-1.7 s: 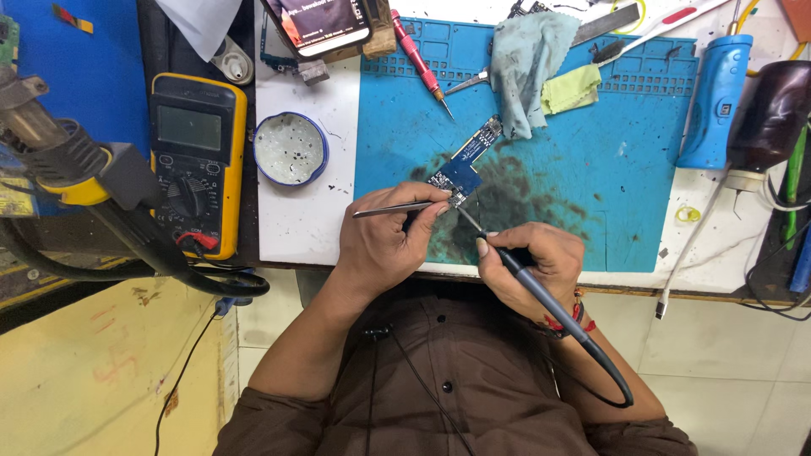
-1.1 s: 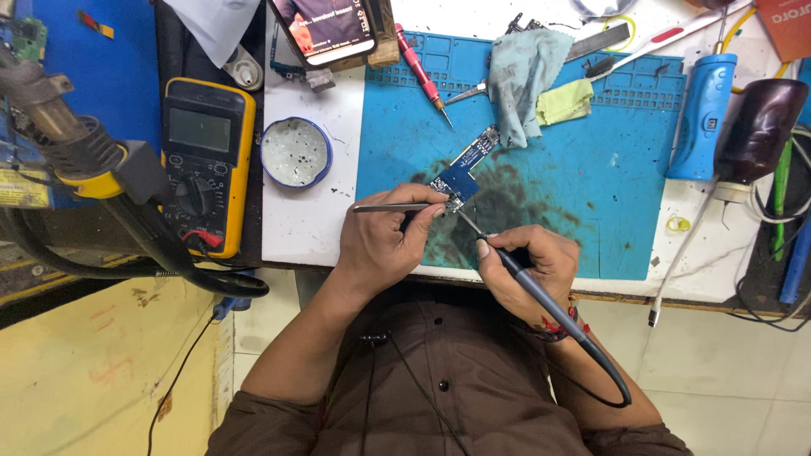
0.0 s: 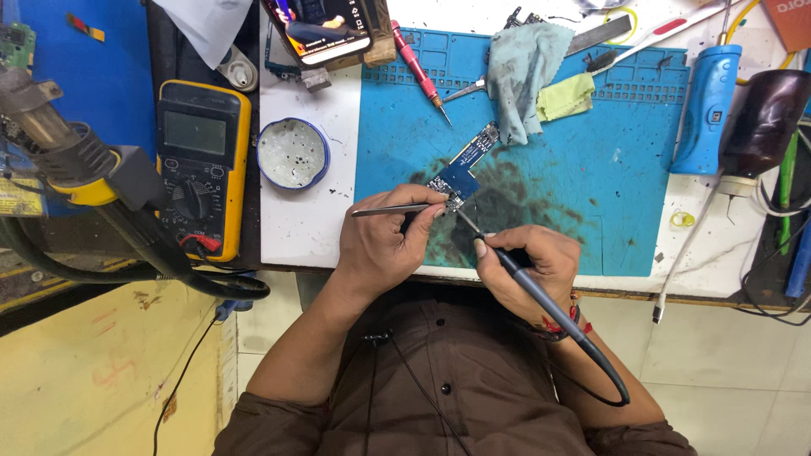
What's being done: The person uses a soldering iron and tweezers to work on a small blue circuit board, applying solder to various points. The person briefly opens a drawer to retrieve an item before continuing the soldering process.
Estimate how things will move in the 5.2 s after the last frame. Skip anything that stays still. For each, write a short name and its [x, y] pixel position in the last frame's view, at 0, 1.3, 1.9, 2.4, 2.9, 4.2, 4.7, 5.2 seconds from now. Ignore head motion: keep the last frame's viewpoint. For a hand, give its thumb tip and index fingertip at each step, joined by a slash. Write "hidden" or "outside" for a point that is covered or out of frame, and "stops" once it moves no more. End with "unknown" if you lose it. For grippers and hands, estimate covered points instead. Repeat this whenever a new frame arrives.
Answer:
grey soldering iron: [527, 282] [530, 281] [532, 280] [529, 279] [527, 275] [546, 266] [531, 273] [530, 269]
small blue circuit board: [463, 171] [465, 172] [467, 172] [467, 172] [467, 171] [478, 184] stops
right hand: [484, 240]/[493, 237] [487, 238]/[498, 234] [490, 238]/[499, 235] [488, 238]/[497, 231] [489, 236]/[498, 231] [497, 220]/[507, 211] [485, 233]/[497, 228] [482, 231]/[494, 226]

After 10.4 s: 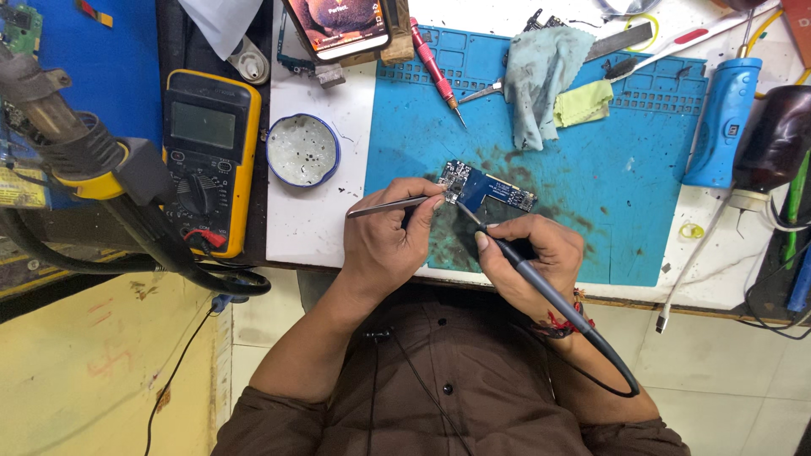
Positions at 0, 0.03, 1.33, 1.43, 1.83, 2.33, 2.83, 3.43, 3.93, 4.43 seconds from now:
grey soldering iron: [531, 275] [531, 275] [538, 281] [532, 278] [525, 275] [521, 273] [532, 272] [517, 238] [519, 247] [501, 254]
metal tweezers: [393, 205] [393, 205] [393, 205] [394, 205] [394, 205] [391, 205] [384, 198] [379, 180] [380, 188] [336, 191]
small blue circuit board: [482, 187] [482, 187] [482, 187] [483, 187] [483, 187] [483, 187] [480, 185] [474, 176] [469, 165] [460, 166]
left hand: [440, 196]/[434, 188] [440, 196]/[434, 187] [441, 196]/[435, 187] [441, 196]/[435, 187] [442, 197]/[436, 186] [441, 196]/[435, 187] [436, 193]/[432, 184] [429, 179]/[425, 168] [430, 186]/[424, 175] [382, 182]/[377, 169]
right hand: [484, 234]/[495, 229] [484, 235]/[495, 230] [487, 239]/[498, 234] [484, 238]/[495, 234] [478, 237]/[486, 229] [472, 237]/[480, 226] [491, 233]/[502, 228] [504, 201]/[521, 173] [495, 207]/[508, 182] [486, 225]/[475, 192]

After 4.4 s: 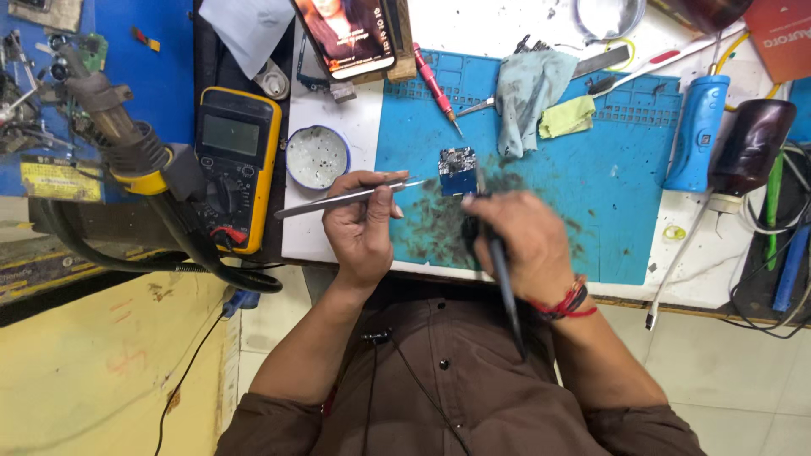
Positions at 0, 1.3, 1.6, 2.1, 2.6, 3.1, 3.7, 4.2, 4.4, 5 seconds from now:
grey soldering iron: [498, 257] [516, 274] stops
metal tweezers: [345, 199] [401, 207] stops
small blue circuit board: [459, 176] [459, 206] stops
left hand: [387, 191]/[382, 179] [440, 204]/[437, 200] stops
right hand: [484, 231]/[472, 200] [477, 234]/[489, 231] [476, 235]/[488, 232] [480, 236]/[493, 232] [480, 233]/[491, 229] stops

